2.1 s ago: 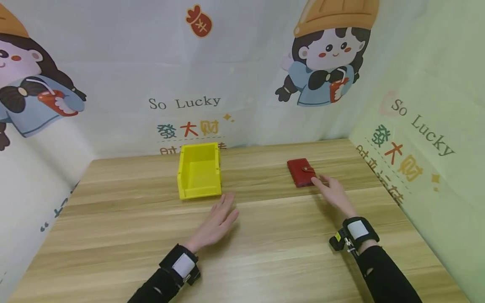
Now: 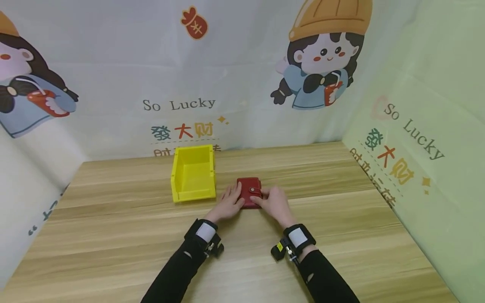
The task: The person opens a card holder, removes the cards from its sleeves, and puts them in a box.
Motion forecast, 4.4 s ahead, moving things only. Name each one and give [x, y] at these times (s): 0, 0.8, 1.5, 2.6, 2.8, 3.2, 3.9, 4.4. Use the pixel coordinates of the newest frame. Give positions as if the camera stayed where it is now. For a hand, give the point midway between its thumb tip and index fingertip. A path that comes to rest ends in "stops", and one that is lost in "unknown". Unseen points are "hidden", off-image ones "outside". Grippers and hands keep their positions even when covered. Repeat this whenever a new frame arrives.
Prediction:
red card holder: [249, 193] [235, 224] [232, 229] stops
left hand: [236, 188] [218, 217] [215, 212] [221, 210] stops
right hand: [247, 192] [234, 221] [232, 220] [228, 220] [229, 223] [228, 218] [229, 221] [233, 217]

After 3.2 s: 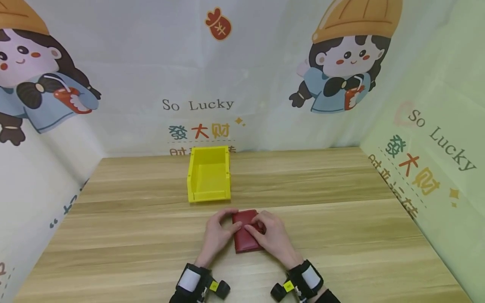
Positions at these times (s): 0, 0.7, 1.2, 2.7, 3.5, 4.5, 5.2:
red card holder: [247, 231] [246, 231] [247, 231] [249, 231] [249, 229] [236, 231] [233, 234]
left hand: [234, 212] [235, 212] [236, 212] [247, 209] [249, 210] [218, 212] [209, 215]
right hand: [243, 220] [244, 223] [248, 219] [254, 216] [252, 218] [249, 218] [247, 218]

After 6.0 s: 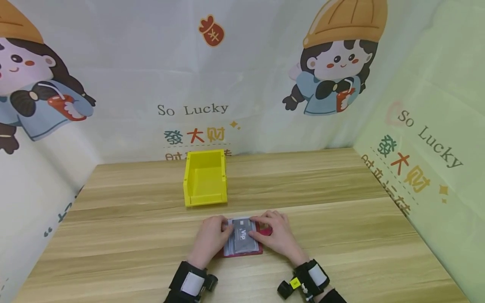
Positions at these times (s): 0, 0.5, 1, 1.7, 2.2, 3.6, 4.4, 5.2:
black VIP card: [242, 235] [242, 235] [243, 235] [243, 234] [243, 234] [224, 233] [212, 204] [211, 180]
left hand: [227, 220] [229, 219] [229, 220] [229, 221] [229, 222] [216, 221] [203, 193] [204, 177]

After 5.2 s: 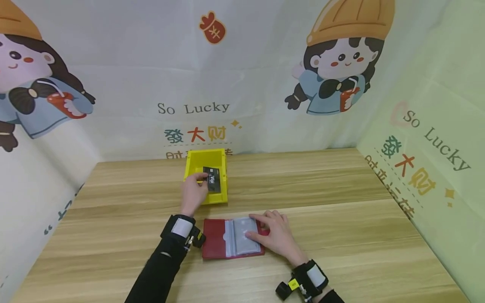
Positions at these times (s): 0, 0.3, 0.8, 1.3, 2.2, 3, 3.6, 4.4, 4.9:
left hand: [204, 177] [207, 177] [211, 183] [211, 188] [228, 223] [225, 223] [220, 220] [211, 223] [220, 218]
right hand: [242, 221] [242, 220] [242, 220] [242, 220] [242, 219] [241, 225] [220, 236] [236, 224] [240, 221]

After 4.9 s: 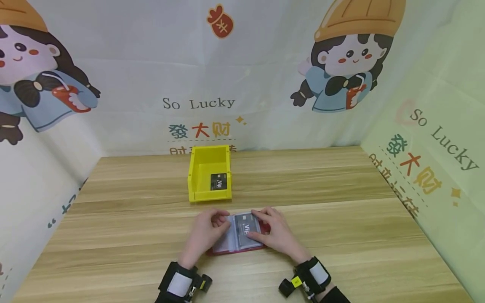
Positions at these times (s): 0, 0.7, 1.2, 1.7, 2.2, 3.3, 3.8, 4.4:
black VIP card: [246, 230] [247, 229] [246, 229] [245, 230] [243, 230] [232, 228] [225, 224] [220, 202]
left hand: [225, 215] [233, 214] [233, 215] [232, 216] [231, 216] [221, 210] [215, 207] [209, 192]

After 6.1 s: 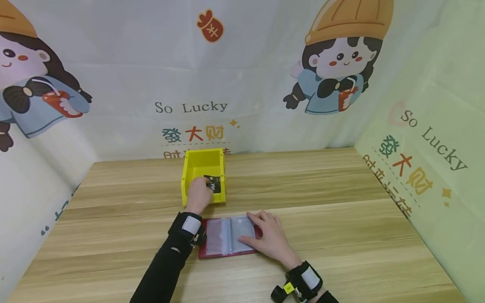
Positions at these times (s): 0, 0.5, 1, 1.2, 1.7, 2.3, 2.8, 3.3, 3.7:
left hand: [206, 184] [207, 189] [214, 193] [220, 210] [227, 224] [228, 226] [227, 227] [224, 221] [223, 220]

